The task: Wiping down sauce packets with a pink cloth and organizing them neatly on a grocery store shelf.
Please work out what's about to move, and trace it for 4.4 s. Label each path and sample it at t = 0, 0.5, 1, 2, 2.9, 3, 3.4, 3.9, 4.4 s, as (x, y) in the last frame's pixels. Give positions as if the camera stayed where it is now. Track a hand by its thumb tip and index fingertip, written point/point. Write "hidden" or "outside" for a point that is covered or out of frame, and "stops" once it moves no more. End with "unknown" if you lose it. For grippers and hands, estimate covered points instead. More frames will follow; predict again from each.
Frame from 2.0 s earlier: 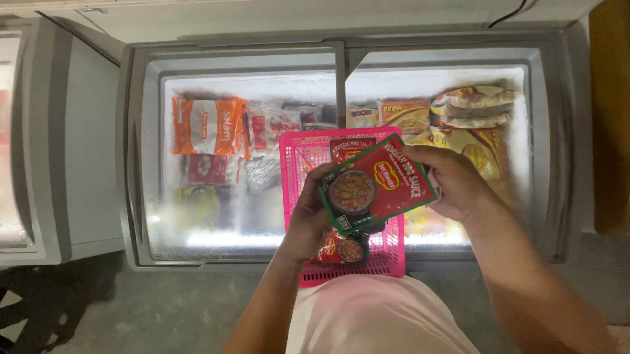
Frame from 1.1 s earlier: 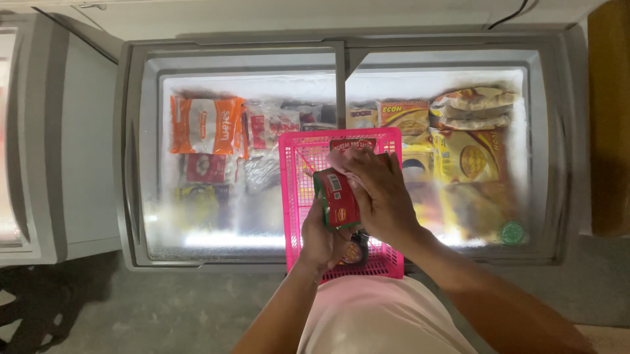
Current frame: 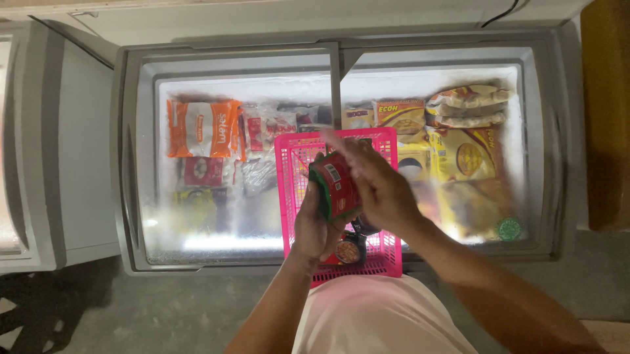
red Korean BBQ sauce pouch: (337, 187) (339, 168) (325, 181) (346, 210) (368, 175) (372, 165) (384, 114) outside outside
pink cloth: (337, 144) (312, 198) (337, 153) (394, 167) (441, 118) (448, 110) (483, 72) (416, 62) (360, 53)
left hand: (307, 181)/(328, 158) (300, 187)/(323, 182) (292, 178)/(322, 165) (323, 184)/(349, 184) (341, 151)/(351, 140) (344, 141)/(356, 141) (351, 80)/(349, 74) outside outside
right hand: (358, 171)/(352, 144) (332, 225)/(312, 213) (369, 170)/(349, 155) (389, 204)/(367, 187) (388, 150)/(389, 149) (391, 141)/(391, 138) (421, 73)/(437, 74) outside (332, 49)/(344, 40)

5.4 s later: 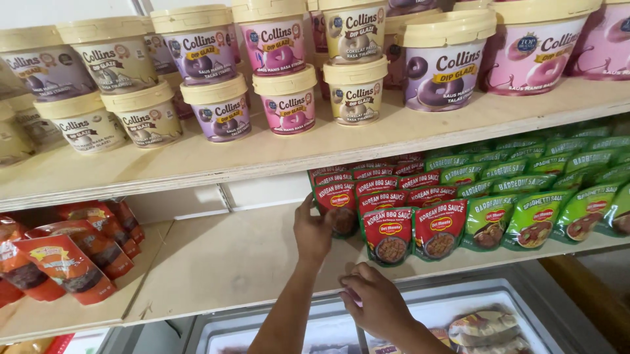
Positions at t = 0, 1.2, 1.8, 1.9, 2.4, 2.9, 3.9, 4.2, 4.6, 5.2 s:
pink cloth: (352, 294) (385, 347) outside outside outside hidden hidden hidden outside outside
left hand: (331, 207)/(316, 197) (373, 310)/(371, 296) outside outside outside outside outside outside outside outside
right hand: (343, 297)/(343, 284) (379, 346)/(377, 337) outside outside outside outside outside outside outside outside

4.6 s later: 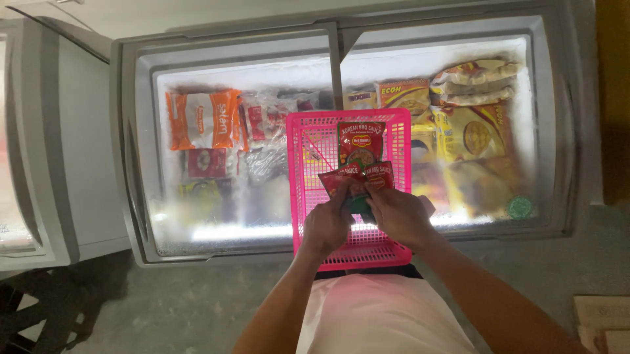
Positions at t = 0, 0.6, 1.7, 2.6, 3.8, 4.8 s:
red Korean BBQ sauce pouch: (345, 189) (352, 185) (357, 173) (352, 176) (336, 158) (351, 178)
pink cloth: (425, 206) (429, 204) (415, 201) (413, 207) (380, 205) (405, 137)
left hand: (347, 209)/(346, 179) (345, 205)/(337, 176) (345, 193)/(345, 175) (346, 205)/(354, 208) (314, 191)/(320, 173) (338, 213)/(333, 166)
right hand: (369, 205)/(368, 187) (374, 197)/(378, 186) (355, 205)/(366, 208) (359, 202)/(363, 200) (392, 159)/(372, 162) (408, 148)/(418, 105)

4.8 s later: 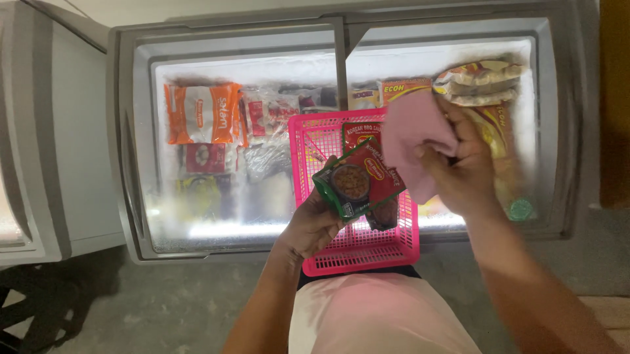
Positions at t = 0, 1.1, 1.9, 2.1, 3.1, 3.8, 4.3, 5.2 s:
red Korean BBQ sauce pouch: (360, 179) (369, 174) (373, 171) (378, 169) (349, 182) (390, 172) (360, 173) (380, 175)
pink cloth: (415, 140) (321, 196) (350, 176) (351, 197) (376, 139) (392, 178) (402, 206) (326, 203)
left hand: (344, 214)/(339, 167) (345, 213)/(353, 186) (349, 216)/(357, 188) (351, 223)/(359, 200) (344, 213)/(354, 179) (354, 205)/(368, 162) (314, 184)/(340, 164) (332, 194)/(347, 196)
right hand: (418, 151)/(429, 109) (355, 211)/(336, 200) (348, 234)/(326, 220) (353, 227)/(335, 196) (397, 177)/(393, 149) (422, 164)/(390, 154) (410, 162)/(392, 156) (342, 215)/(324, 207)

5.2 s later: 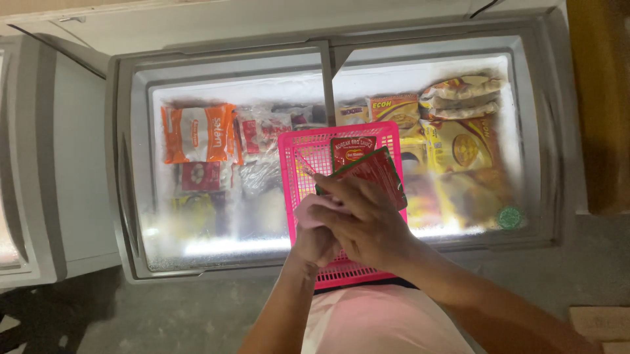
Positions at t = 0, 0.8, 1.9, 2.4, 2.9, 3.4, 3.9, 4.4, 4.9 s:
red Korean BBQ sauce pouch: (369, 182) (345, 204) (349, 202) (348, 202) (346, 204) (338, 194) (346, 211) (346, 203) (353, 176)
pink cloth: (315, 209) (338, 178) (361, 167) (353, 166) (355, 171) (398, 149) (391, 171) (400, 156) (388, 124)
left hand: (323, 202)/(338, 204) (314, 196)/(338, 184) (318, 195)/(338, 177) (316, 193)/(341, 183) (317, 195)/(339, 184) (294, 189)/(316, 170) (294, 176)/(333, 162) (346, 215)/(341, 166) (356, 199)/(359, 160)
right hand: (332, 221)/(313, 213) (351, 196)/(337, 176) (365, 189)/(350, 170) (360, 190)/(347, 177) (363, 196)/(349, 180) (397, 167)/(389, 142) (385, 206)/(360, 188) (374, 203)/(361, 183) (370, 159)/(365, 151)

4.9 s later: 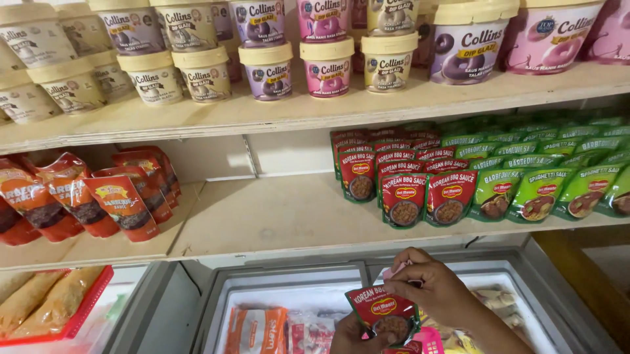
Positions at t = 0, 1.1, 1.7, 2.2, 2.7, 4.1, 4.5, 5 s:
red Korean BBQ sauce pouch: (385, 312) (379, 195) (369, 192) (368, 183) (368, 180) (369, 174) stops
pink cloth: (396, 270) (399, 287) (365, 256) (372, 264) (371, 263) (378, 265) (398, 284) (412, 343)
left hand: (392, 338)/(389, 308) (359, 223)/(352, 212) (352, 217)/(336, 194) (354, 201)/(343, 184) (352, 206)/(334, 186) (354, 220)/(325, 195) (381, 290)/(382, 274) outside
right hand: (390, 291)/(387, 288) (394, 272)/(393, 250) (374, 252)/(374, 231) (370, 263)/(371, 243) (369, 264)/(370, 245) (385, 272)/(381, 255) (405, 289)/(401, 273) (414, 340)/(410, 328)

